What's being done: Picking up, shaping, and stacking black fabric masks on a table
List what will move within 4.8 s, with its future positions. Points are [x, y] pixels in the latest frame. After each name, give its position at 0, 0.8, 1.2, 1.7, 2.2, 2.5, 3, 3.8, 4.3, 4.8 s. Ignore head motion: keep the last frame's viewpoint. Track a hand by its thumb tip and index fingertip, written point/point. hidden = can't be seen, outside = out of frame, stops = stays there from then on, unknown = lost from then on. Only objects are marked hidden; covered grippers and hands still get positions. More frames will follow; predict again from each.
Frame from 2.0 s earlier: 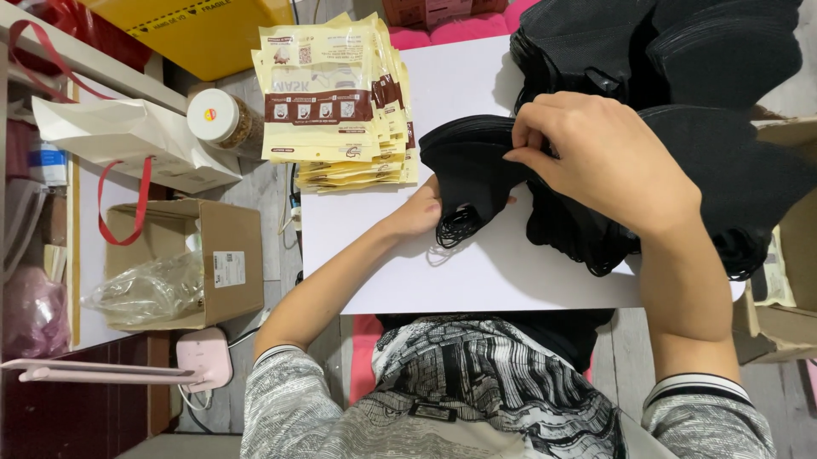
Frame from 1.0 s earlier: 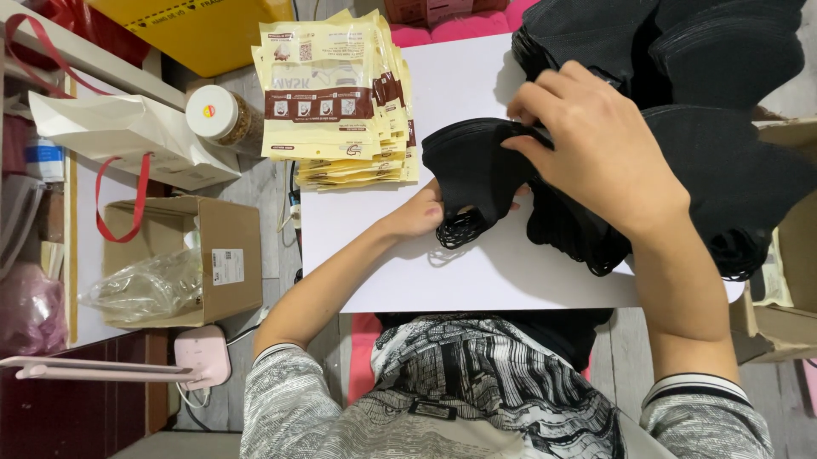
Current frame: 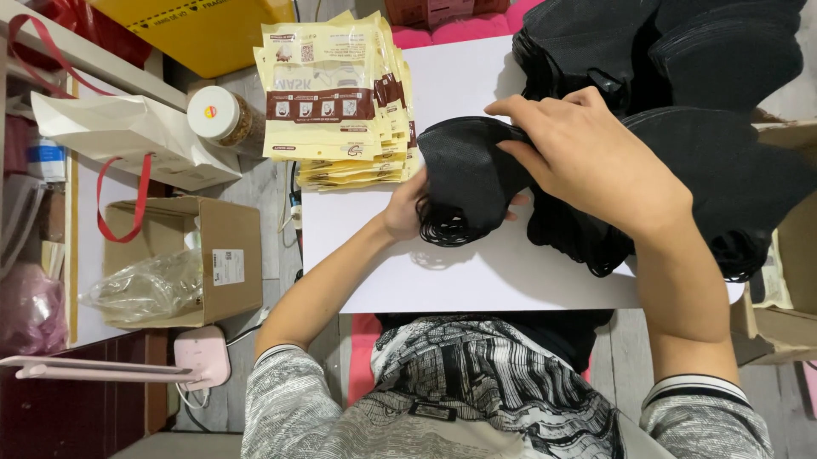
small stack of black masks: [468, 172] [474, 174] [474, 173] [474, 174] [476, 173] [475, 171] [474, 161] [469, 147] stops
left hand: [431, 165]/[470, 161] [468, 204]/[492, 187] [462, 214]/[485, 190] [472, 203]/[495, 182] [472, 202]/[493, 183] [477, 210]/[493, 178] [478, 192]/[494, 173] [471, 172]/[482, 166] [475, 171]/[493, 158] [473, 173]/[490, 167]
right hand: [503, 147]/[493, 116] [505, 150]/[500, 118] [506, 151]/[501, 119] [508, 149]/[502, 120] [513, 156]/[505, 117] [512, 153]/[506, 117] [519, 146]/[518, 104] [561, 146]/[558, 97] [619, 128]/[632, 93] [641, 131]/[663, 91]

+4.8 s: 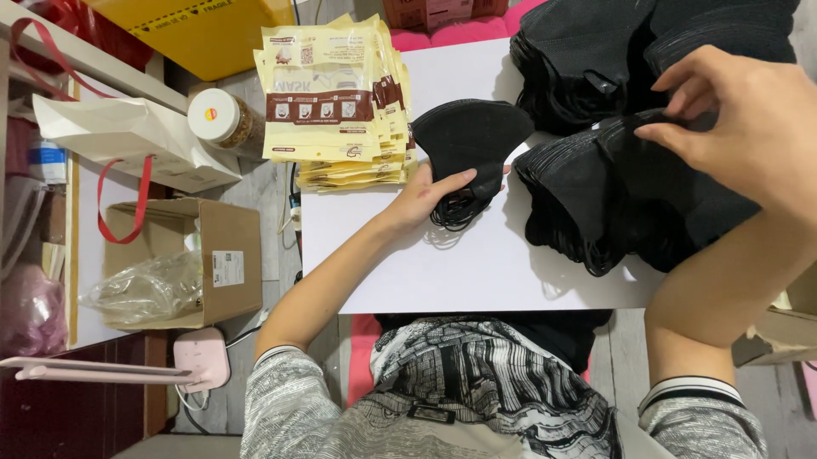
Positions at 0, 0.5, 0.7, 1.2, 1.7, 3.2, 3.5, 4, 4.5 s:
right hand: [639, 133]/[661, 93] [650, 142]/[662, 106] [652, 139]/[664, 104] [649, 143]/[657, 105] [650, 146]/[653, 107] [646, 135]/[658, 125] [645, 132]/[663, 122] [650, 122]/[663, 116] [650, 117]/[661, 113]

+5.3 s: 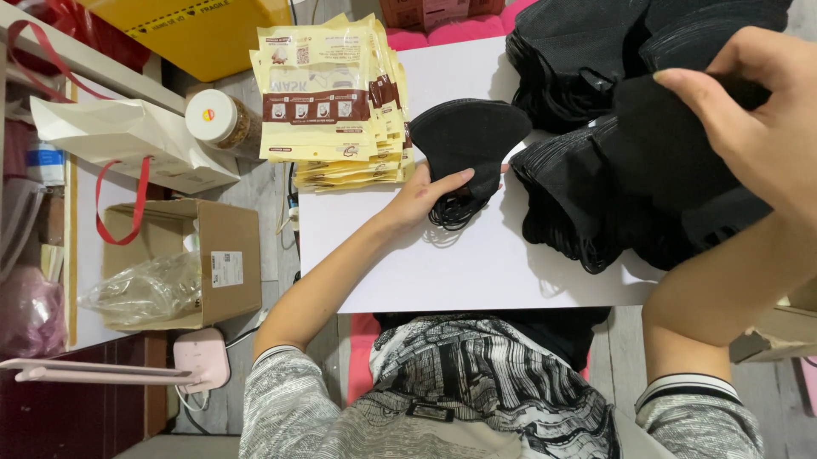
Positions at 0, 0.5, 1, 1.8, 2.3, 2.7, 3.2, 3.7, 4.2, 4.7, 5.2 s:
small stack of black masks: [467, 150] [467, 150] [466, 150] [466, 143] [467, 145] [471, 151] [468, 162] [467, 167] stops
black fabric mask: [679, 140] [625, 144] [597, 153] [483, 219] [451, 267] [464, 221] [470, 176] stops
left hand: [471, 175]/[485, 166] [473, 174]/[495, 162] [471, 174]/[491, 165] [469, 174]/[474, 171] [473, 174]/[491, 166] [475, 181]/[466, 199] [466, 190]/[467, 175] [466, 203]/[471, 164] [467, 210]/[480, 170] [467, 207]/[482, 184] [462, 206]/[480, 182]
right hand: [660, 63]/[718, 104] [638, 56]/[678, 104] [664, 117]/[646, 103] [507, 210]/[493, 205] [475, 261]/[465, 261] [494, 207]/[487, 210] [505, 154]/[514, 152] [507, 143]/[515, 140] [508, 139]/[513, 137] [497, 137]/[486, 123] [490, 150]/[476, 104]

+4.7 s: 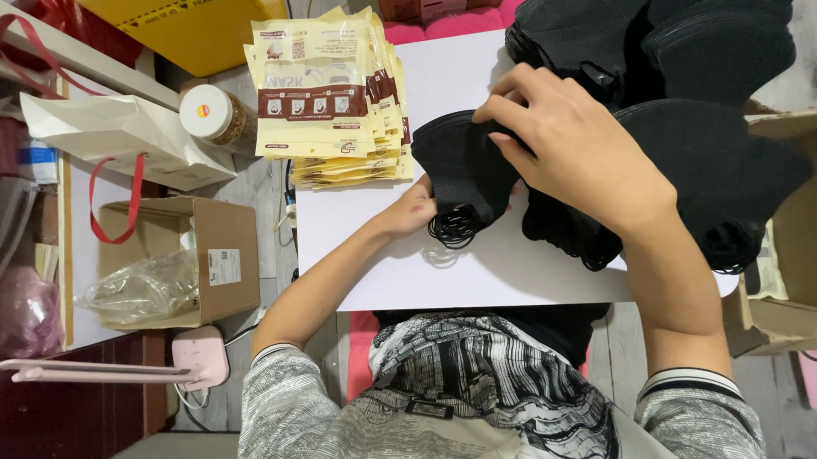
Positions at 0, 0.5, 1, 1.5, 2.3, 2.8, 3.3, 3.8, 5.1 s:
small stack of black masks: [463, 164] [463, 164] [464, 168] [464, 209] [485, 225] [484, 218] [473, 207] [472, 204] [462, 200]
left hand: [465, 204]/[480, 180] [461, 202]/[479, 177] [426, 198]/[448, 163] [478, 253]/[471, 218] [487, 256]/[476, 229] [480, 234]/[473, 219] [472, 225]/[464, 204] [471, 220]/[463, 200] [460, 217]/[452, 195]
right hand: [496, 133]/[485, 118] [489, 145]/[475, 99] [493, 146]/[488, 92] [488, 186]/[478, 149] [515, 206]/[504, 174] [533, 180]/[522, 150] [634, 142]/[639, 90] [654, 144]/[664, 94] [657, 125]/[669, 113]

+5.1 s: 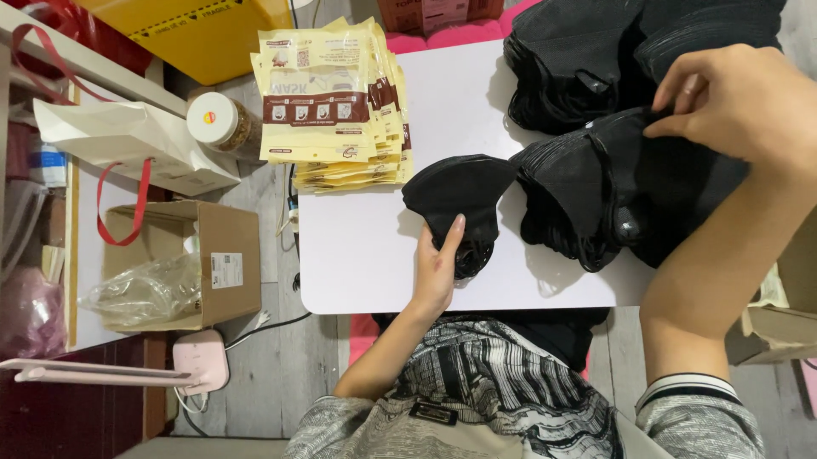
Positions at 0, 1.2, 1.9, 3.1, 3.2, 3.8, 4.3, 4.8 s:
small stack of black masks: [461, 204] [460, 203] [457, 194] [459, 171] [460, 171] [465, 170] [465, 168] [469, 180]
black fabric mask: [689, 172] [681, 167] [674, 164] [572, 170] [561, 183] [510, 266] [473, 220] [474, 195]
left hand: [458, 220]/[452, 199] [460, 219]/[452, 199] [454, 208]/[449, 187] [459, 189]/[456, 169] [458, 189]/[454, 170] [462, 191]/[458, 176] [472, 222]/[449, 178] [468, 216]/[459, 188]
right hand: [651, 131]/[663, 118] [650, 119]/[669, 111] [657, 105]/[680, 103] [578, 123]/[586, 115] [561, 138]/[568, 134] [526, 247]/[510, 241] [499, 201]/[511, 189] [493, 171]/[526, 161]

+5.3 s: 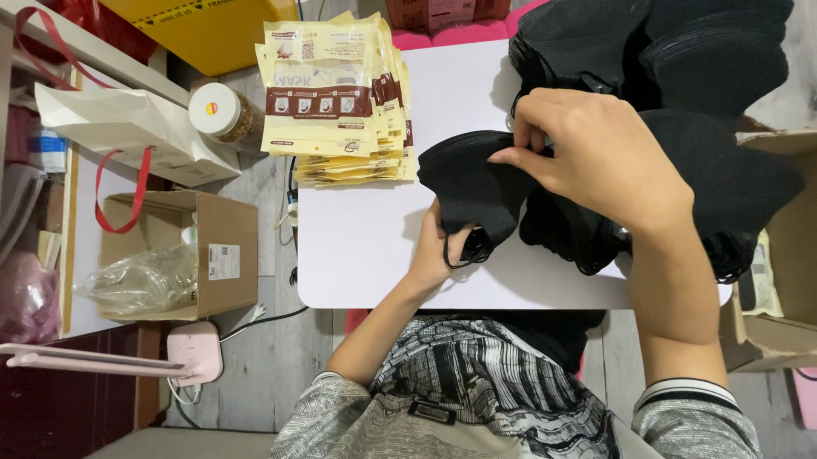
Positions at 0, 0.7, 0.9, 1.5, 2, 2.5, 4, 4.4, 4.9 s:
small stack of black masks: [475, 185] [474, 186] [474, 187] [474, 190] [477, 193] [481, 197] [469, 203] [463, 204] [461, 203]
left hand: [478, 215]/[472, 192] [475, 221]/[469, 194] [472, 221]/[471, 199] [408, 205]/[465, 190] [481, 226]/[476, 197] [480, 225]/[473, 196] [472, 230]/[456, 205] [469, 229]/[453, 204] [466, 228]/[450, 200]
right hand: [499, 158]/[534, 148] [496, 159]/[536, 132] [495, 158]/[512, 122] [494, 159]/[504, 125] [498, 162]/[506, 133] [518, 177]/[515, 140] [565, 149]/[566, 108] [627, 138]/[637, 90] [644, 140]/[656, 99]

